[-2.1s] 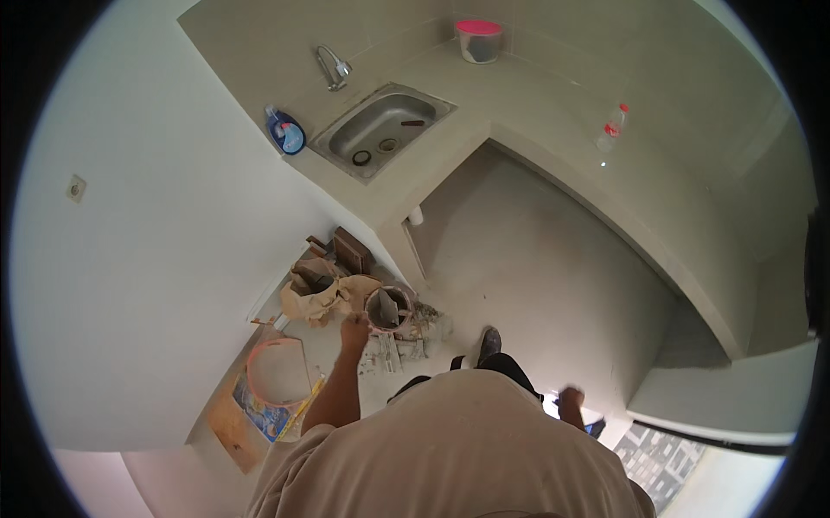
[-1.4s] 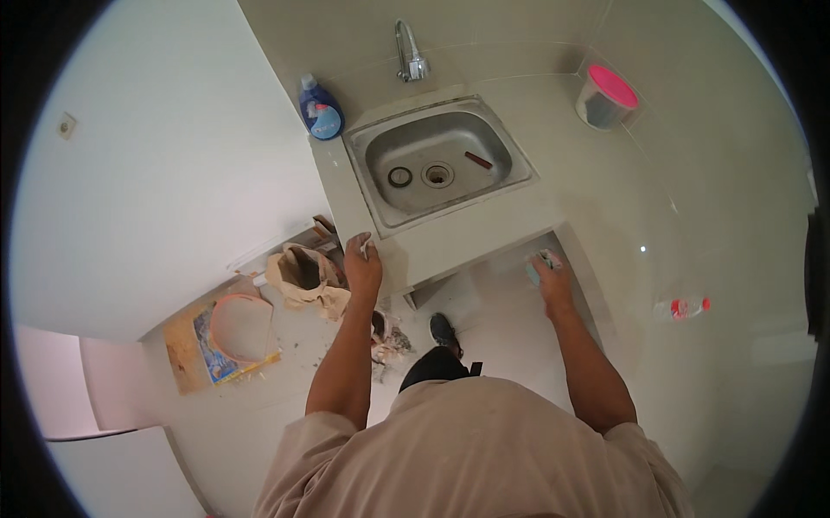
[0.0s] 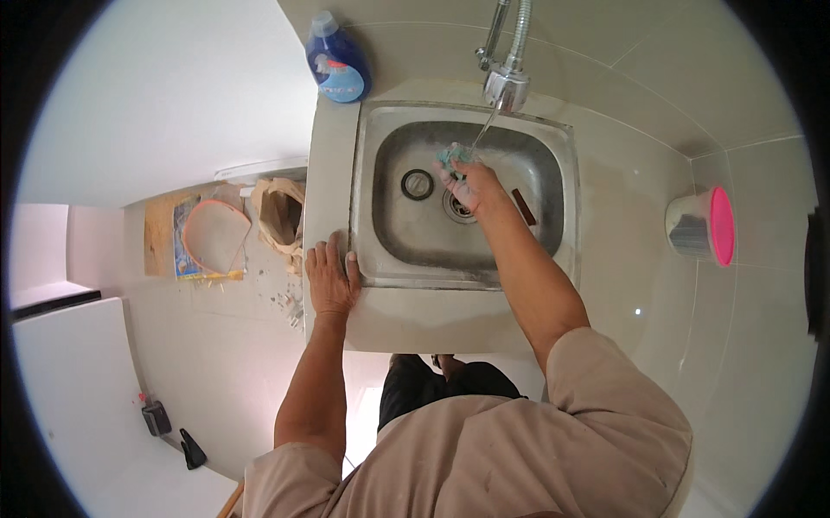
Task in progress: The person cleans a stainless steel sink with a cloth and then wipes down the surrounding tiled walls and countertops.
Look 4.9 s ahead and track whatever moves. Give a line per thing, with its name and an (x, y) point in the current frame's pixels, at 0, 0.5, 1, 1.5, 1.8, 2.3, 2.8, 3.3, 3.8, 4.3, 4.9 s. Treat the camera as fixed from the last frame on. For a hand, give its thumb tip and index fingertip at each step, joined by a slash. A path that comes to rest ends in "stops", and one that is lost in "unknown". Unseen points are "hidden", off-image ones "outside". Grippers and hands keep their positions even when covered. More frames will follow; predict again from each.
small teal sponge cloth: (454, 158) (477, 145) (470, 159) (473, 155) (472, 161) (473, 168) (469, 166) (492, 161) (495, 163) (508, 215) (421, 317)
left hand: (354, 253)/(338, 231) (358, 249)/(346, 228) (357, 252)/(345, 230) (357, 251)/(346, 231) (357, 252)/(344, 231) (358, 253)/(344, 232) (359, 252)/(345, 230) (360, 252)/(345, 230) (359, 252)/(346, 231) (366, 237)/(349, 221) (279, 342)/(262, 318)
right hand: (461, 150)/(455, 152) (476, 147)/(473, 141) (463, 157)/(459, 154) (468, 146)/(467, 144) (468, 152)/(465, 156) (465, 161)/(465, 162) (467, 162)/(458, 156) (486, 168)/(480, 165) (502, 168)/(493, 165) (500, 212)/(502, 189) (420, 323)/(416, 312)

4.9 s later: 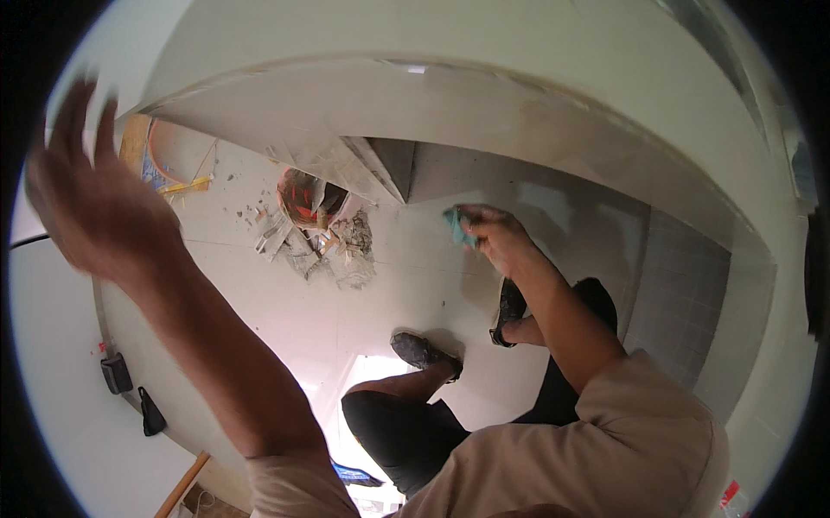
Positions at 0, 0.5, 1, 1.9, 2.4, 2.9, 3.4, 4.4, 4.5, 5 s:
small teal sponge cloth: (460, 225) (442, 86) outside hidden hidden hidden hidden hidden (363, 86) (344, 104)
right hand: (459, 234)/(450, 217) (450, 92)/(450, 81) outside outside outside outside (402, 30)/(394, 15) (401, 54)/(391, 37) (394, 74)/(381, 58) (382, 90)/(361, 71)

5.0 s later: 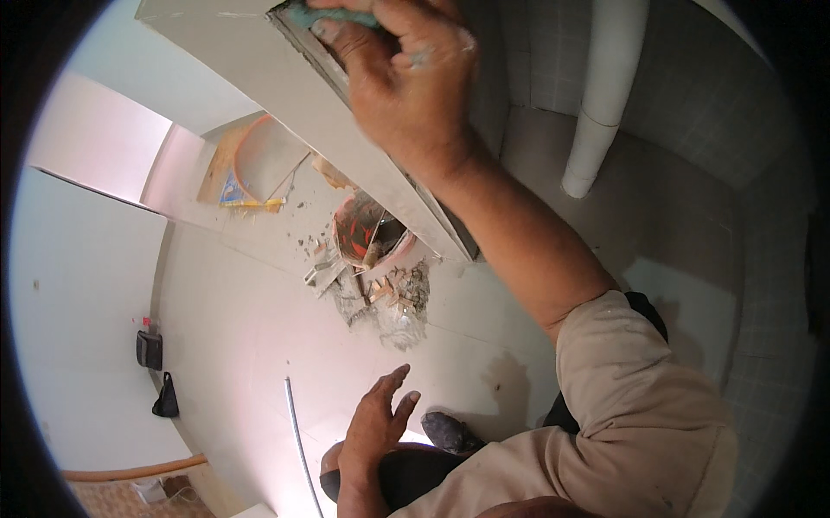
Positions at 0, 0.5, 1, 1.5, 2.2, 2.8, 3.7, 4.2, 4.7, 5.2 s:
small teal sponge cloth: (324, 17) (354, 51) (341, 17) (463, 6) hidden hidden (338, 50) (357, 48) (402, 19) (432, 3)
right hand: (371, 4)/outside (383, 36)/(354, 18) (367, 23)/(344, 4) (483, 3)/outside outside outside (360, 36)/(340, 18) (383, 50)/(362, 38) (404, 5)/outside outside

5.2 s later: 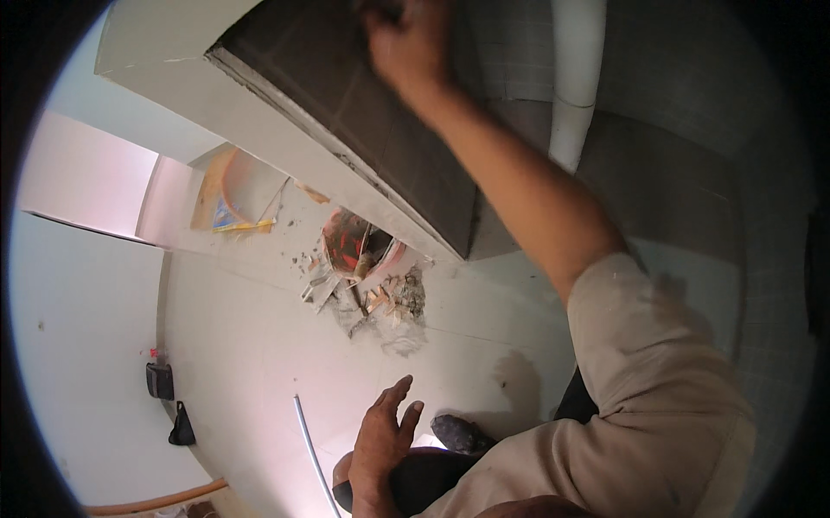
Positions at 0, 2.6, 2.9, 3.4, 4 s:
small teal sponge cloth: (377, 10) hidden hidden hidden (408, 85)
left hand: (419, 406)/(408, 380) (412, 416)/(403, 391) (417, 411)/(411, 385) (407, 417)/(399, 393) (425, 401)/(421, 375)
right hand: (369, 6)/outside outside outside outside (389, 72)/(394, 57)

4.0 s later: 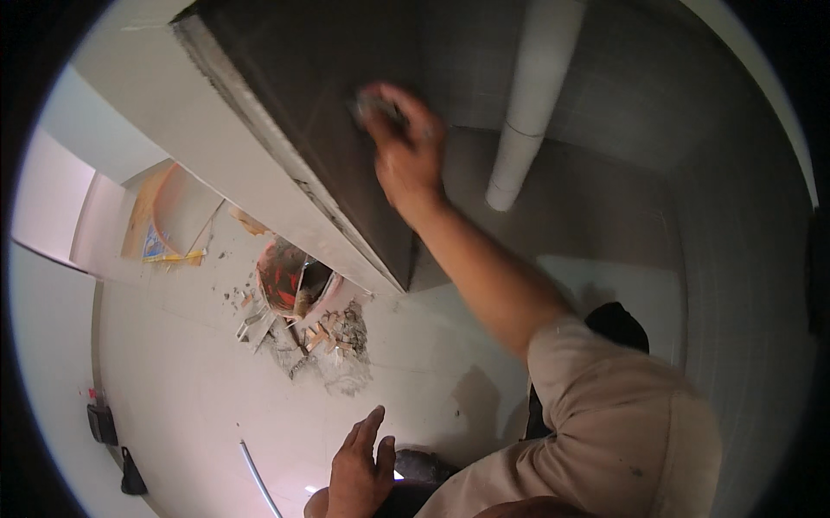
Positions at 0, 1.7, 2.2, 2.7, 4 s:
left hand: (392, 442)/(383, 416) (201, 185)/(160, 142) (249, 150)/(172, 141) (255, 165)/(184, 149) (245, 175)/(170, 156)

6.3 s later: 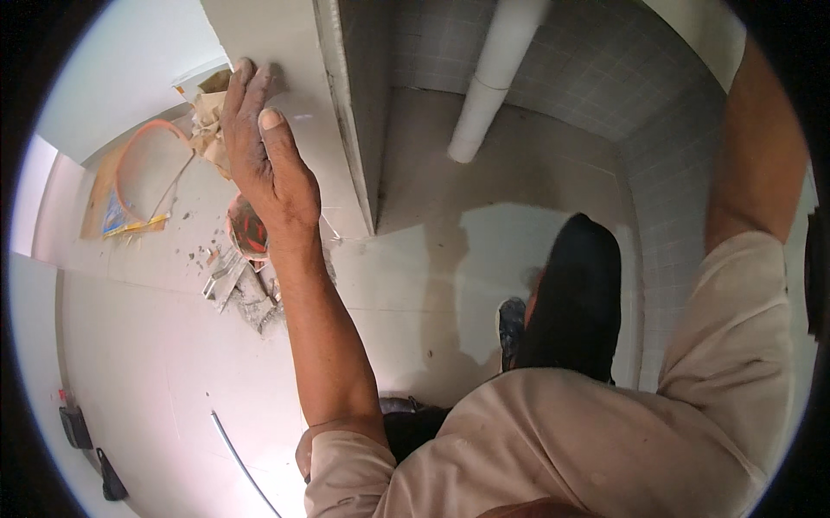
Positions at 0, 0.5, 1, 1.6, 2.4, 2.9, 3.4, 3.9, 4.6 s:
small teal sponge cloth: hidden (420, 21) hidden hidden hidden outside outside hidden hidden
left hand: (272, 107)/(271, 66) (218, 304)/(201, 265) (348, 428)/(328, 415) (347, 421)/(327, 407) (346, 427)/(325, 411) (344, 414)/(323, 397) (340, 410)/(319, 391) (344, 399)/(325, 379) (349, 397)/(327, 372)

